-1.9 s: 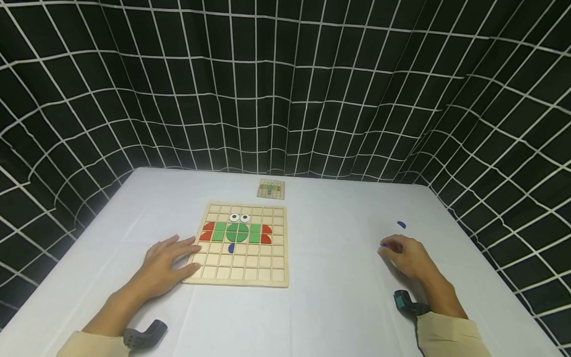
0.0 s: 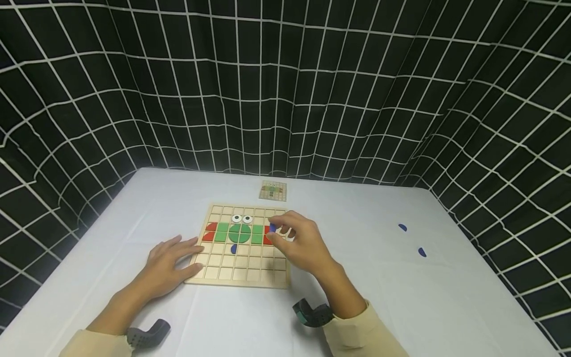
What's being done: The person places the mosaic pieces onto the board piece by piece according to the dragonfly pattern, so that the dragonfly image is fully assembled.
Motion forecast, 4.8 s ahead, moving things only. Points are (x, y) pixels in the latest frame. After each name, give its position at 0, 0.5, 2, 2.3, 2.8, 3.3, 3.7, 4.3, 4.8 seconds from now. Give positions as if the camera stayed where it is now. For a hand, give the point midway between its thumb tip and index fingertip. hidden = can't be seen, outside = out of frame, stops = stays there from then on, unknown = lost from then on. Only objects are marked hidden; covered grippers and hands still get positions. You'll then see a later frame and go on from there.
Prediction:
blue semicircle mosaic piece: (273, 228) (249, 234) (240, 249) stops
right hand: (274, 230) (250, 234) (247, 237) (260, 220) (325, 206) (384, 199) (405, 198) (410, 221) (409, 231)

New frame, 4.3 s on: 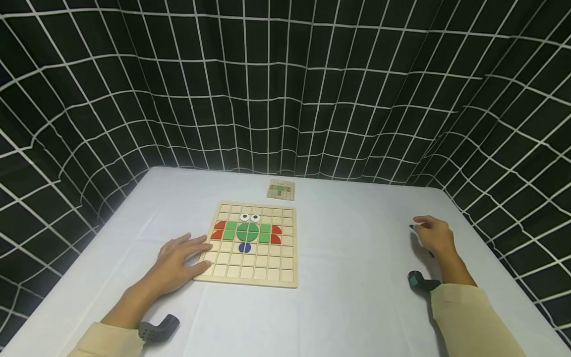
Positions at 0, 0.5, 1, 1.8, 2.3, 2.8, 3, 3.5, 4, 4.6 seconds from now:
blue semicircle mosaic piece: (412, 227) (411, 230) (406, 226) (395, 219) (357, 222) (306, 230) (288, 232) (259, 237) (242, 246) (240, 255)
right hand: (422, 222) (420, 232) (413, 230) (398, 219) (360, 223) (308, 231) (290, 234) (260, 240) (244, 247) (240, 258)

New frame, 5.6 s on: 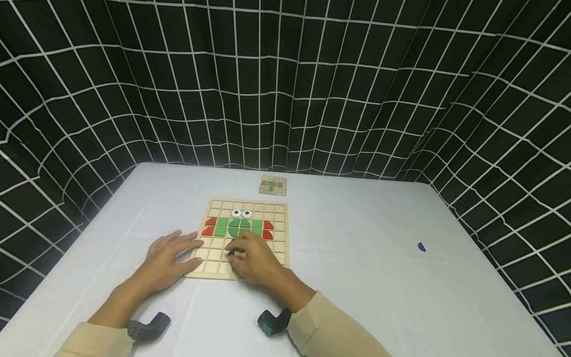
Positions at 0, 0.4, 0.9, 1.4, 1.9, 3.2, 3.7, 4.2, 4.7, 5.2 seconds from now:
blue semicircle mosaic piece: (421, 247) (421, 247) (421, 247) (421, 247) (421, 247) hidden (426, 235) (414, 219) (383, 230) (328, 232)
right hand: (233, 254) (253, 236) (333, 223) (430, 208) (445, 224) (427, 247) (428, 236) (414, 220) (381, 231) (327, 232)

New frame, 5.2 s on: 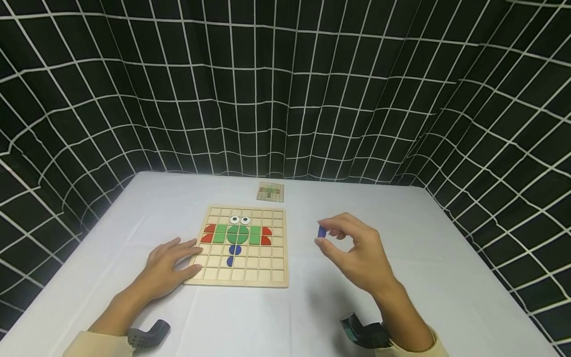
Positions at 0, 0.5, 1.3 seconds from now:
blue semicircle mosaic piece: (322, 232) (273, 239) (237, 255)
right hand: (323, 235) (274, 241) (240, 255)

